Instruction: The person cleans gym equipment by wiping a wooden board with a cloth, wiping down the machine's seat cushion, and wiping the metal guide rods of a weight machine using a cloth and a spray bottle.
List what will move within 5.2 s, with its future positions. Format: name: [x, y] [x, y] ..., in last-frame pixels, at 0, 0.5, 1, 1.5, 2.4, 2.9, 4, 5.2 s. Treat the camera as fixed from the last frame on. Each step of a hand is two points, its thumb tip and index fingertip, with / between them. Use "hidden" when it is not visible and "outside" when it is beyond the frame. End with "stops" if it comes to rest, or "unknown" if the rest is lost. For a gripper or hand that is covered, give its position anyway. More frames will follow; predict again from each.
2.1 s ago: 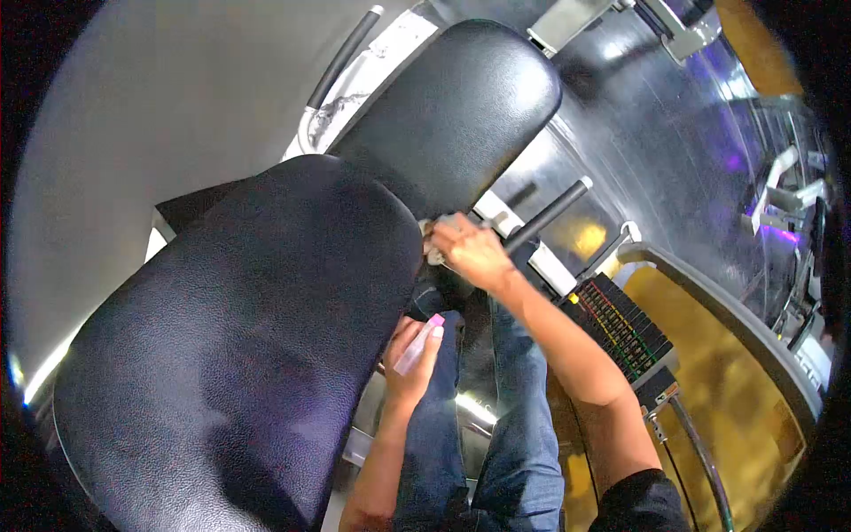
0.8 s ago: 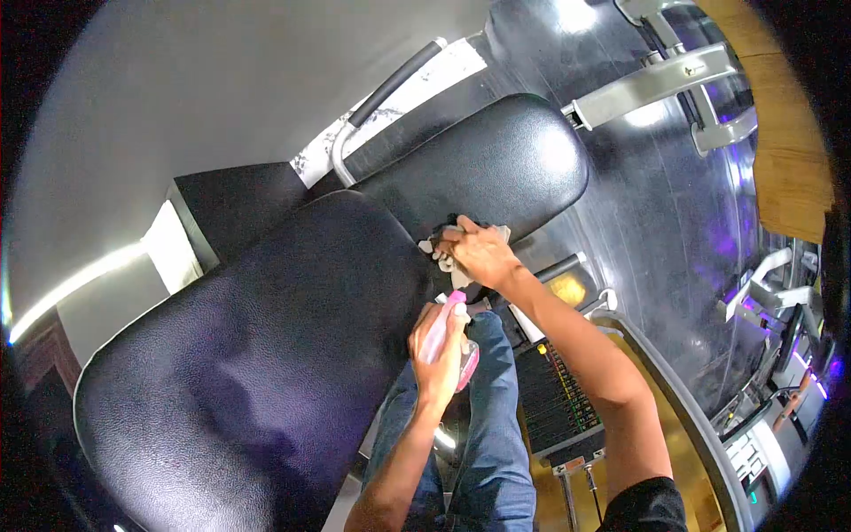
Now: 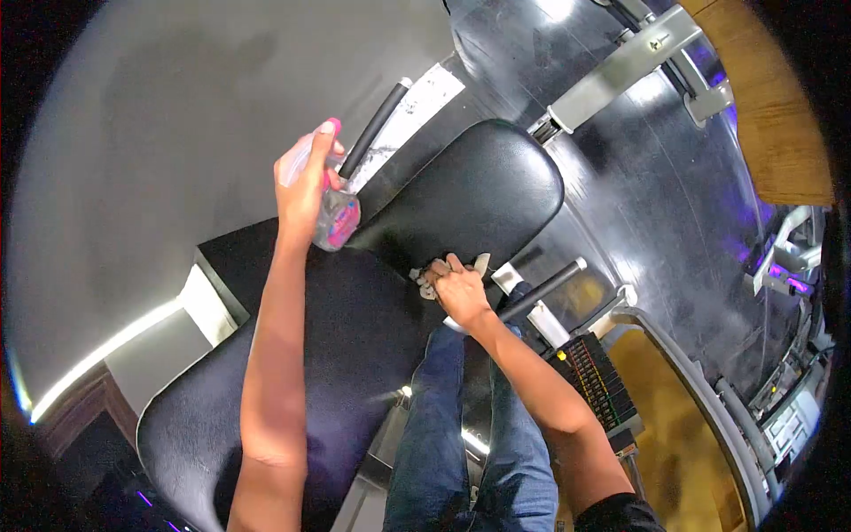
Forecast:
clear spray bottle with pink nozzle: [330, 199] [281, 185] [259, 191] [256, 195] [289, 187] [299, 186] [416, 213] [418, 232]
gray-beige cleaning cloth: [436, 277] [382, 236] [366, 235] [382, 234] [407, 207] [422, 222] [474, 285] [457, 263]
left hand: [330, 120]/[340, 136] [286, 144]/[295, 156] [253, 160]/[263, 168] [245, 161]/[265, 169] [295, 154]/[305, 166] [307, 150]/[320, 167] [475, 212]/[446, 228] [472, 177]/[460, 206]
right hand: [442, 283]/[433, 275] [390, 242]/[374, 225] [368, 231]/[356, 226] [363, 219]/[369, 209] [420, 198]/[406, 180] [441, 224]/[428, 202] [483, 290]/[489, 270] [457, 277]/[449, 261]

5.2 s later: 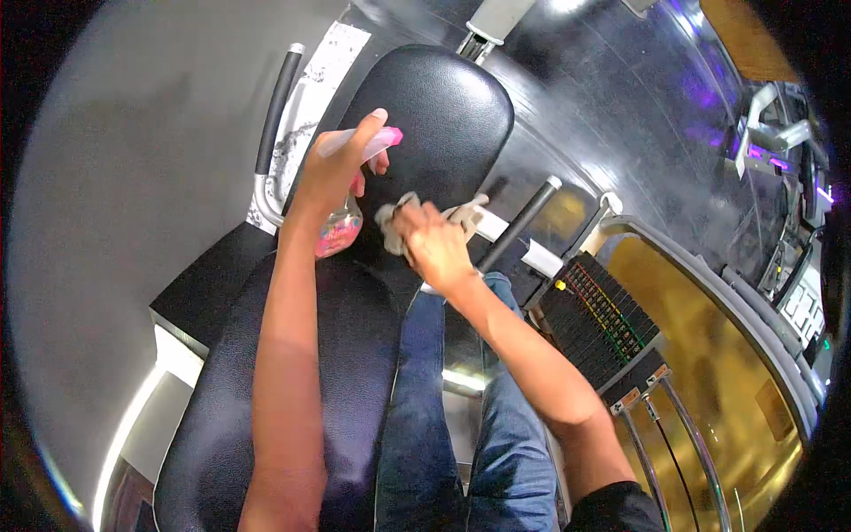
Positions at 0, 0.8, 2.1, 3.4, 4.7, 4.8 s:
clear spray bottle with pink nozzle: [342, 206] [367, 206] [353, 216] [345, 212] stops
gray-beige cleaning cloth: [410, 223] [450, 259] [436, 200] [412, 144] [374, 124] [387, 139]
left hand: [385, 115]/[384, 156] [364, 115]/[378, 146] [307, 139]/[338, 152] [308, 155]/[344, 168] stops
right hand: [415, 240]/[400, 224] [448, 246]/[458, 239] [426, 217]/[413, 194] [415, 139]/[398, 117] [356, 103]/[343, 98] [374, 120]/[354, 121]

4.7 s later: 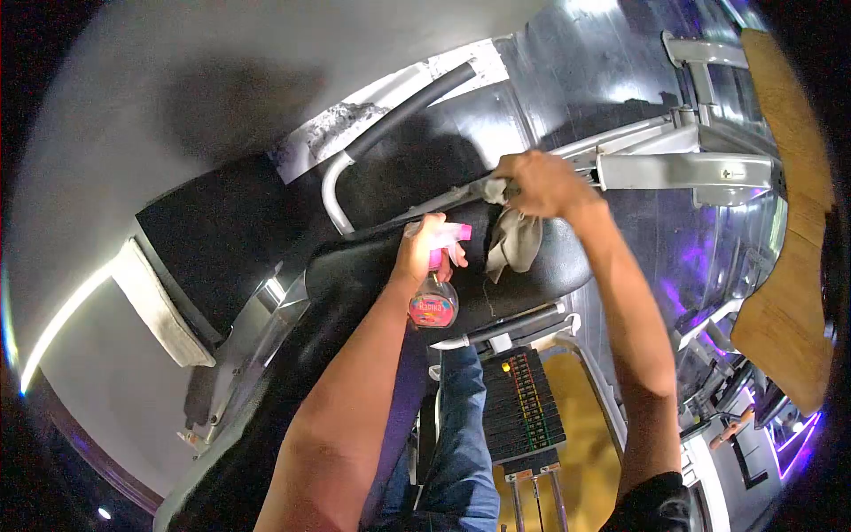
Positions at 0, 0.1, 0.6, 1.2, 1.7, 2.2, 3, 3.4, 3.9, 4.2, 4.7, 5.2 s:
clear spray bottle with pink nozzle: [433, 282] [434, 282] [436, 283] [436, 282] [434, 285] [438, 285] [490, 270] stops
gray-beige cleaning cloth: [511, 229] [504, 239] [530, 231] [534, 234] [509, 277] [505, 300] [536, 310] [528, 301] [544, 290] [561, 288] [564, 296] [569, 280]
left hand: [435, 210]/[458, 240] [436, 209]/[459, 241] [430, 211]/[456, 241] [436, 205]/[455, 233] [438, 200]/[453, 238] [453, 205]/[462, 231] [543, 199]/[531, 221] [538, 196]/[527, 223] stops
right hand: [511, 199]/[497, 175] [506, 216]/[485, 195] [544, 214]/[537, 187] [560, 229]/[552, 200] [527, 282]/[530, 256] [526, 306]/[534, 284] [549, 314]/[566, 295] [557, 301]/[553, 297] [579, 274]/[574, 266] [595, 266]/[593, 259] [564, 305]/[578, 279] [560, 294]/[579, 266]

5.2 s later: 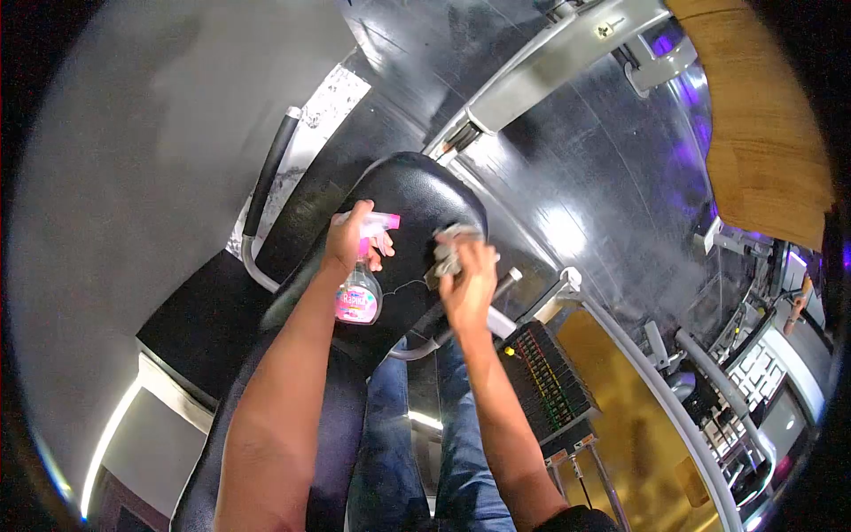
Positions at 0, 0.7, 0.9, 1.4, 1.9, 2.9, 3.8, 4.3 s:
gray-beige cleaning cloth: [449, 251] [452, 230] [461, 234] [456, 233] [437, 243] [439, 212] [426, 183] [426, 190]
right hand: [452, 269]/[449, 234] [470, 194]/[493, 176] [476, 199]/[502, 188] [472, 199]/[483, 178] [449, 255]/[435, 226] [449, 202]/[440, 176] [388, 149]/[409, 140] [428, 180]/[432, 152]

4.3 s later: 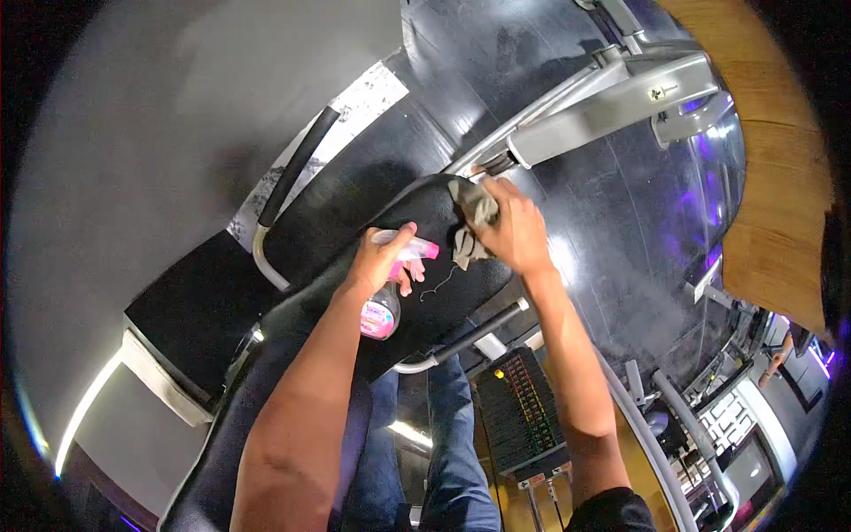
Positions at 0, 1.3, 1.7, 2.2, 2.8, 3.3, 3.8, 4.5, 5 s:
clear spray bottle with pink nozzle: [384, 295] [473, 457] outside outside outside outside outside outside outside
gray-beige cleaning cloth: [472, 221] [519, 477] outside outside outside outside outside outside outside
left hand: [416, 221]/[421, 253] [547, 441]/[527, 427] outside outside outside outside outside outside outside
right hand: [476, 211]/[484, 184] [550, 478]/[546, 460] outside/[511, 525] outside outside outside outside outside outside

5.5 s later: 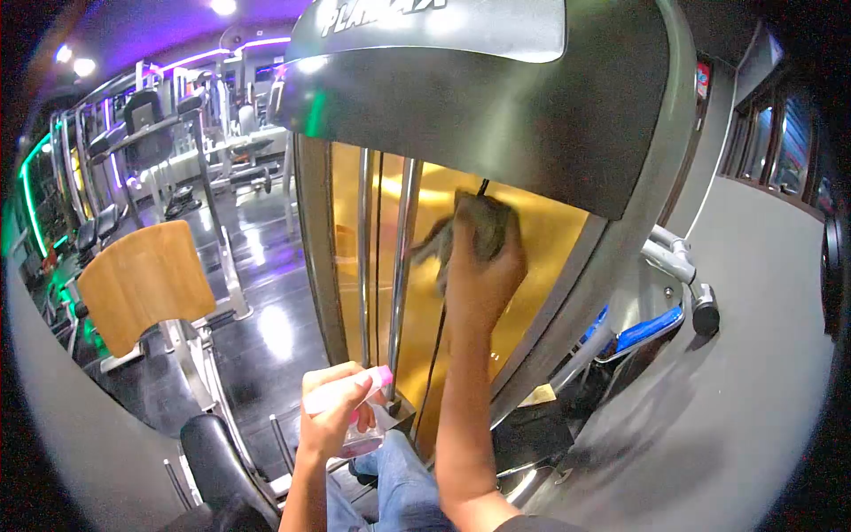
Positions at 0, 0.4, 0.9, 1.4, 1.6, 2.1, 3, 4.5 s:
clear spray bottle with pink nozzle: [359, 415] [362, 430] [336, 446] [349, 443] [340, 446] [344, 432] [350, 436] [339, 433]
gray-beige cleaning cloth: [468, 234] [430, 332] [434, 309] [418, 409] [414, 388] [417, 400] [415, 428] [412, 457]
left hand: [367, 374]/[377, 390] [361, 383]/[379, 398] [338, 407]/[354, 422] [357, 412]/[369, 427] [350, 415]/[360, 431] [356, 410]/[363, 426] [364, 422]/[366, 435] [351, 422]/[352, 434]
right hand: [464, 204]/[472, 204] [428, 317]/[434, 315] [432, 285]/[437, 280] [411, 400]/[422, 398] [417, 375]/[424, 371] [414, 391]/[425, 387] [412, 421]/[417, 417] [417, 448]/[423, 443]

